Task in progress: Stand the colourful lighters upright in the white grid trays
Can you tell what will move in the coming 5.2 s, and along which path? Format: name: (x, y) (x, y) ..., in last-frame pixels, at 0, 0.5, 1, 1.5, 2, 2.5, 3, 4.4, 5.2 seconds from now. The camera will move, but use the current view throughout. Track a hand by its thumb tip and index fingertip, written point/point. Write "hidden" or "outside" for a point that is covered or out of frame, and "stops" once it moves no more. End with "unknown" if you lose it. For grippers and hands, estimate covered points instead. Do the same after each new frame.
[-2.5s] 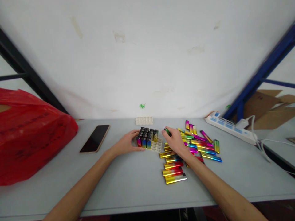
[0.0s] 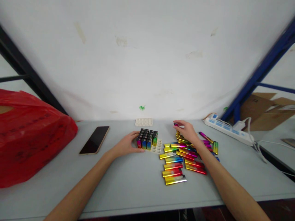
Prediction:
white grid tray: (150, 147) (151, 147) (150, 147) (151, 147) (150, 147) (150, 147) (150, 147) (154, 140) (154, 141)
magenta and gold lighter: (178, 125) (167, 128) (168, 134) (165, 136) (156, 143) (154, 143) (161, 138) stops
magenta and gold lighter: (188, 131) (188, 131) (188, 131) (188, 131) (188, 131) (188, 131) (183, 128) (173, 132) (173, 132)
left hand: (144, 152)/(144, 135) (144, 152)/(144, 134) (144, 152)/(145, 134) (144, 152)/(145, 134) (144, 152)/(145, 135) (144, 152)/(144, 134) (144, 152)/(145, 135) (150, 146)/(149, 127) (151, 145)/(149, 131)
right hand: (175, 127)/(174, 123) (164, 127)/(163, 130) (161, 133)/(166, 140) (159, 135)/(161, 139) (154, 141)/(161, 146) (152, 143)/(158, 146) (178, 127)/(179, 128) (162, 132)/(168, 139) (162, 134)/(167, 139)

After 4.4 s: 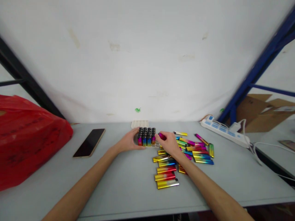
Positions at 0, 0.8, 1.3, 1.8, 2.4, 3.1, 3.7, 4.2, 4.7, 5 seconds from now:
magenta and gold lighter: (162, 136) (162, 137) (155, 141) (155, 141) (151, 144) stops
silver and gold lighter: (181, 133) (181, 133) (181, 133) (181, 133) (178, 132) (168, 131) (163, 130) (157, 134) stops
right hand: (156, 134)/(163, 142) (156, 136)/(161, 142) (152, 141)/(158, 141) (150, 142)/(158, 143) (176, 132)/(175, 131) (162, 130)/(169, 138) (161, 130)/(161, 135) (158, 134)/(159, 136) (158, 136)/(159, 136) (160, 139)/(161, 138)

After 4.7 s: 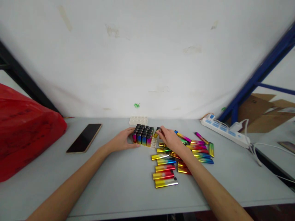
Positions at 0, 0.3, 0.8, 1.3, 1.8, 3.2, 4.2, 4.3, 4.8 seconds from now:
magenta and gold lighter: hidden hidden (171, 137) (167, 129) (164, 121) (164, 129) (156, 135) stops
blue and gold lighter: hidden hidden (164, 143) (164, 143) (164, 143) (164, 143) (164, 143) (164, 143) (163, 134)
right hand: (157, 133)/(158, 134) (159, 136)/(160, 135) (165, 140)/(165, 141) (169, 122)/(165, 119) (166, 126)/(168, 123) (158, 129)/(161, 134) (155, 137)/(160, 139) (157, 139)/(161, 140) (164, 136)/(162, 134)

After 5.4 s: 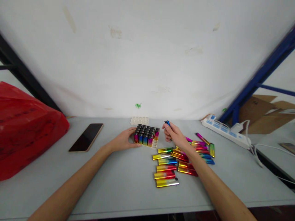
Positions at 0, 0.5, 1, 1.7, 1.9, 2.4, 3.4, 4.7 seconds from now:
blue and gold lighter: (167, 125) (168, 132) (168, 132) (160, 137) (158, 137) stops
green and gold lighter: (165, 150) (165, 150) (165, 150) (165, 150) (165, 150) (165, 150) (164, 146) (171, 127)
right hand: (165, 125)/(163, 130) (161, 130)/(167, 138) (161, 130)/(167, 138) (159, 135)/(160, 136) (157, 137)/(159, 136) (156, 138)/(156, 136) (163, 148)/(162, 145) (165, 126)/(167, 134)

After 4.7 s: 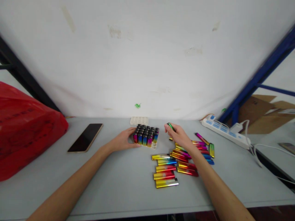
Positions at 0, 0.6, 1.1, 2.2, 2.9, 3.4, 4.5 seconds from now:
green and gold lighter: (171, 127) (168, 130) (161, 138) (155, 140) (155, 140) (155, 140) hidden
silver and gold lighter: (160, 157) (160, 157) (160, 157) (160, 156) (164, 135) (166, 130) (157, 141)
right hand: (165, 126)/(167, 134) (161, 129)/(167, 136) (158, 136)/(158, 136) (161, 158)/(162, 155) (162, 128)/(161, 135) (159, 128)/(167, 137) (156, 140)/(157, 140)

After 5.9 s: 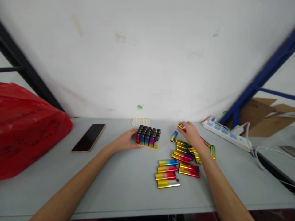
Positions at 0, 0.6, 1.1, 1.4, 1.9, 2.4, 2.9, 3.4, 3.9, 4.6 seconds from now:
white grid tray: (148, 144) (148, 143) (163, 130) stops
white grid tray: (141, 122) (141, 122) (141, 122) (142, 122) (158, 142) (161, 142) (159, 144) stops
magenta and gold lighter: (151, 142) (151, 142) (166, 128) hidden hidden hidden hidden hidden hidden hidden
magenta and gold lighter: (182, 128) (171, 126) (176, 124) (175, 124) (168, 126) (169, 128) (168, 133) (164, 130) (153, 137) (150, 136)
left hand: (142, 147)/(144, 131) (143, 146)/(143, 132) (158, 136)/(154, 124) (139, 132)/(137, 124) (145, 150)/(150, 145) (149, 148)/(149, 136) (148, 152)/(148, 139) (149, 154)/(149, 139) stops
right hand: (178, 129)/(178, 127) (170, 125)/(167, 120) (174, 122)/(173, 120) (173, 122)/(172, 121) (165, 126)/(164, 133) (165, 125)/(167, 134) (161, 130)/(166, 139) (160, 130)/(161, 136) (153, 136)/(155, 140) (167, 131)/(167, 132)

